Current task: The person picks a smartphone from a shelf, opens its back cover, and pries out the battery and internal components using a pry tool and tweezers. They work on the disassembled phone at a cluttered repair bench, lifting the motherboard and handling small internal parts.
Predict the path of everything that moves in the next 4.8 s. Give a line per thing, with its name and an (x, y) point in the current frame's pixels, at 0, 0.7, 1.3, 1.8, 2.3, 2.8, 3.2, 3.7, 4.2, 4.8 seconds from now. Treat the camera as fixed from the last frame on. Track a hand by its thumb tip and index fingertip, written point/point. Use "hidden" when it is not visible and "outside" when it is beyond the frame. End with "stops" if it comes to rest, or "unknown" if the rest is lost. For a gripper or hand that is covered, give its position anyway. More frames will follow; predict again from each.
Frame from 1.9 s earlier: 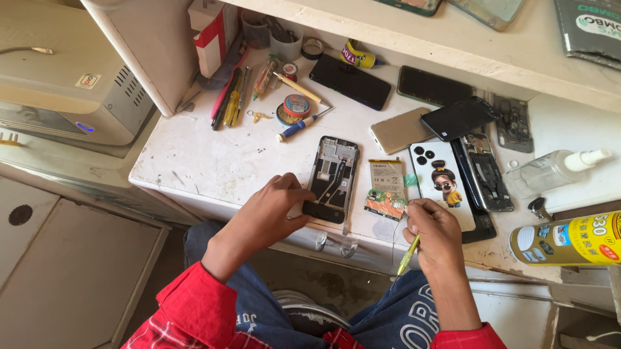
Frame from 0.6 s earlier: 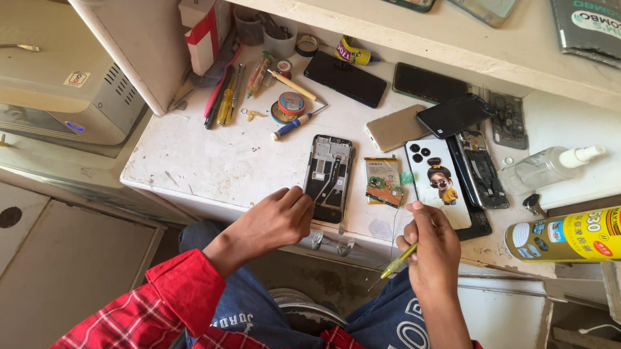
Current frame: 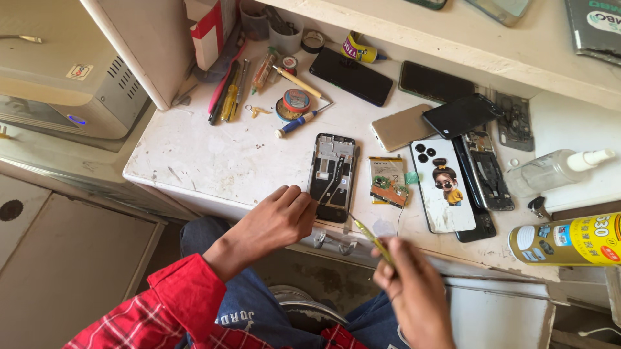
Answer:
yellow-green precision screwdriver: (375, 241) (381, 131) (386, 111) stops
metal pry tool: (350, 202) (350, 202) (350, 202) (351, 200) (345, 206) (346, 206) (346, 207) (353, 212) (351, 192) (375, 166)
opened smartphone chassis: (332, 177) (332, 176) (332, 179) (330, 181) (324, 184) stops
left hand: (301, 215)/(305, 206) (312, 218)/(313, 202) (311, 220)/(313, 207) (308, 222)/(312, 211) (301, 228)/(307, 213) (308, 232)/(307, 214) stops
right hand: (399, 247)/(381, 247) (386, 151)/(388, 131) (357, 174)/(367, 174) (352, 179)/(358, 183) (342, 180)/(357, 182) (339, 175)/(352, 178) (336, 177)/(350, 179) (336, 171)/(351, 169) (337, 167)/(354, 164) (369, 169)/(379, 174)

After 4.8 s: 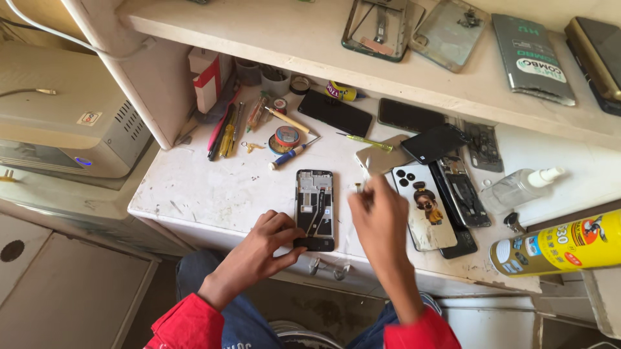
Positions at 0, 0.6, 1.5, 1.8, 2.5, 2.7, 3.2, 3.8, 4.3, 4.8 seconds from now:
metal pry tool: (359, 191) (330, 274) (326, 275) (321, 274) (334, 281) (342, 286) (341, 291) (336, 297) (339, 297) (351, 261)
black phone speaker module: (315, 244) (315, 244) (315, 244) (315, 244) (316, 230) (315, 230) (315, 222) (314, 218) (316, 224) (323, 231)
left hand: (302, 253)/(304, 235) (305, 242)/(307, 229) (304, 244)/(307, 230) (304, 245)/(306, 229) (303, 238)/(304, 230) (304, 232)/(305, 227) (301, 223)/(301, 219) (294, 209)/(293, 215) (300, 212)/(297, 219) (303, 221)/(305, 230)
right hand: (356, 194)/(365, 199) (333, 286)/(334, 269) (324, 280)/(327, 266) (318, 279)/(323, 273) (333, 291)/(337, 285) (341, 294)/(343, 289) (341, 300)/(343, 295) (337, 304)/(338, 298) (339, 306)/(344, 293) (357, 242)/(345, 240)

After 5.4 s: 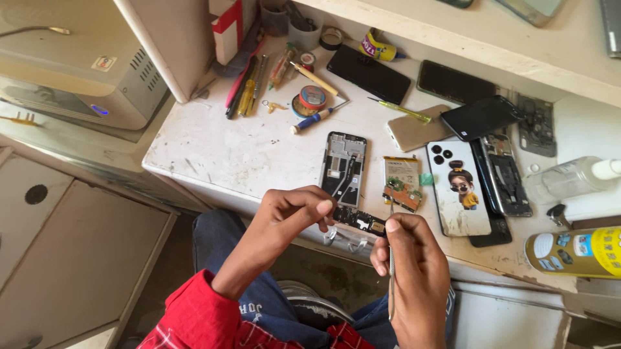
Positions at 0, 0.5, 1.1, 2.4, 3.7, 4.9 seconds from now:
metal pry tool: (392, 262) (399, 270) (400, 269) (388, 265) (380, 271) (397, 269)
black phone speaker module: (360, 221) (369, 226) (370, 228) (359, 233) (362, 239) (308, 175)
left hand: (327, 206)/(332, 222) (332, 222)/(340, 225) (334, 224)/(338, 224) (349, 235)/(354, 224) (347, 247)/(357, 228) (316, 198)/(317, 187)
right hand: (395, 224)/(383, 226) (404, 232)/(398, 232) (404, 235)/(399, 237) (392, 240)/(387, 233) (380, 247)/(381, 237) (411, 258)/(397, 238)

